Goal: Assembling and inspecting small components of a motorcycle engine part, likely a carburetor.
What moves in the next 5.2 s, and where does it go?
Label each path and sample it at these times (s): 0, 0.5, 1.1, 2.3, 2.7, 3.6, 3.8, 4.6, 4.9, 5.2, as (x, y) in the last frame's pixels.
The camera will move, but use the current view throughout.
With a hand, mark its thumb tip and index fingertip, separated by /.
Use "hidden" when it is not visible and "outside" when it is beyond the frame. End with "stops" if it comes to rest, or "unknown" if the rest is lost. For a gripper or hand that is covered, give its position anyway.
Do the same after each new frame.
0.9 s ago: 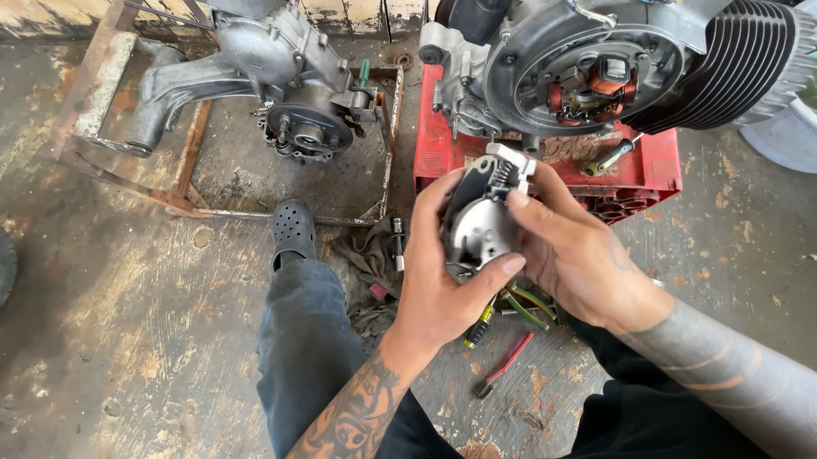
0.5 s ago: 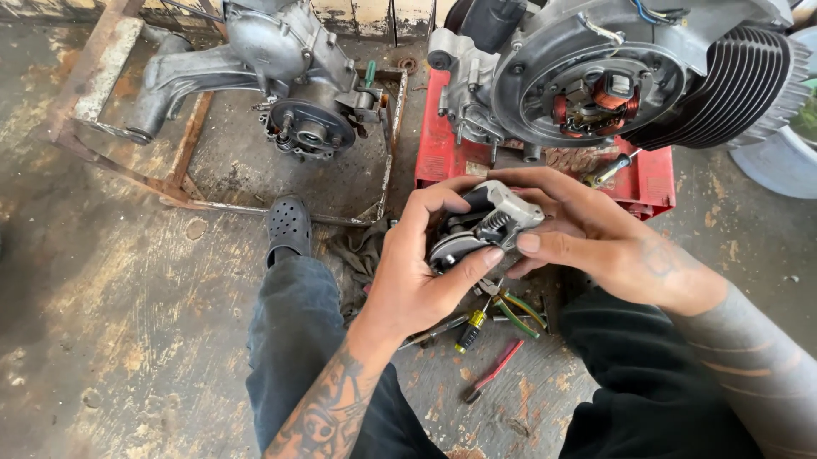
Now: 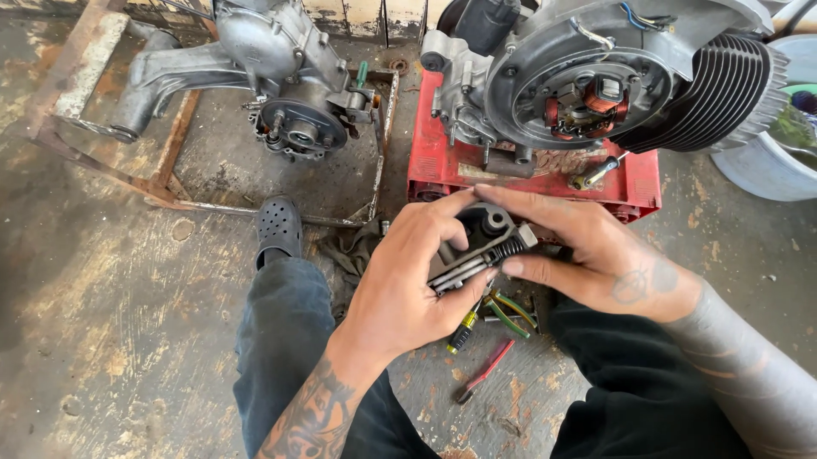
metal gear selector housing with pulley and spring: (479, 249) (466, 249) (466, 252) (453, 231) (473, 236) (446, 313) (465, 349) (492, 346) (476, 323) (468, 311)
left hand: (484, 282)/(456, 251) (491, 281)/(446, 200) (479, 279)/(449, 218) (439, 239)/(440, 185) (483, 273)/(463, 192) (435, 354)/(407, 281) (468, 404)/(430, 313) (469, 315)/(492, 292) (459, 302)/(492, 289) (451, 285)/(483, 286)
right hand: (515, 272)/(484, 192) (514, 281)/(491, 206) (534, 260)/(508, 204) (510, 214)/(489, 185) (520, 212)/(500, 188) (430, 398)/(466, 240) (445, 388)/(471, 279) (499, 400)/(521, 324) (466, 355)/(499, 301) (458, 341)/(490, 307)

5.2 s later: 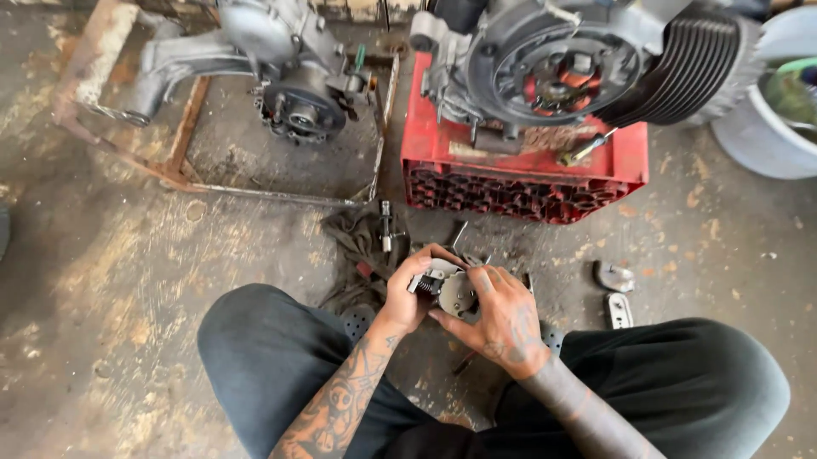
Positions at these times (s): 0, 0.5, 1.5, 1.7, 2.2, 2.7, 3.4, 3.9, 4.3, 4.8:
metal gear selector housing with pulley and spring: (446, 287) (439, 294) (436, 295) (436, 296) (435, 301) (436, 291) stops
left hand: (428, 263)/(460, 263) (423, 264)/(456, 269) (426, 262)/(456, 269) (426, 261)/(455, 269) (427, 263)/(455, 276) (426, 265)/(452, 267) (426, 268)/(452, 272) (422, 269)/(446, 269) (423, 268)/(437, 267) (419, 266)/(436, 267)
right hand: (437, 316)/(467, 283) (431, 324)/(455, 288) (432, 333)/(448, 287) (429, 335)/(447, 289) (428, 343)/(444, 294) (427, 322)/(449, 275) (430, 336)/(442, 282) (427, 327)/(445, 279) (432, 314)/(459, 274) (428, 321)/(448, 275)

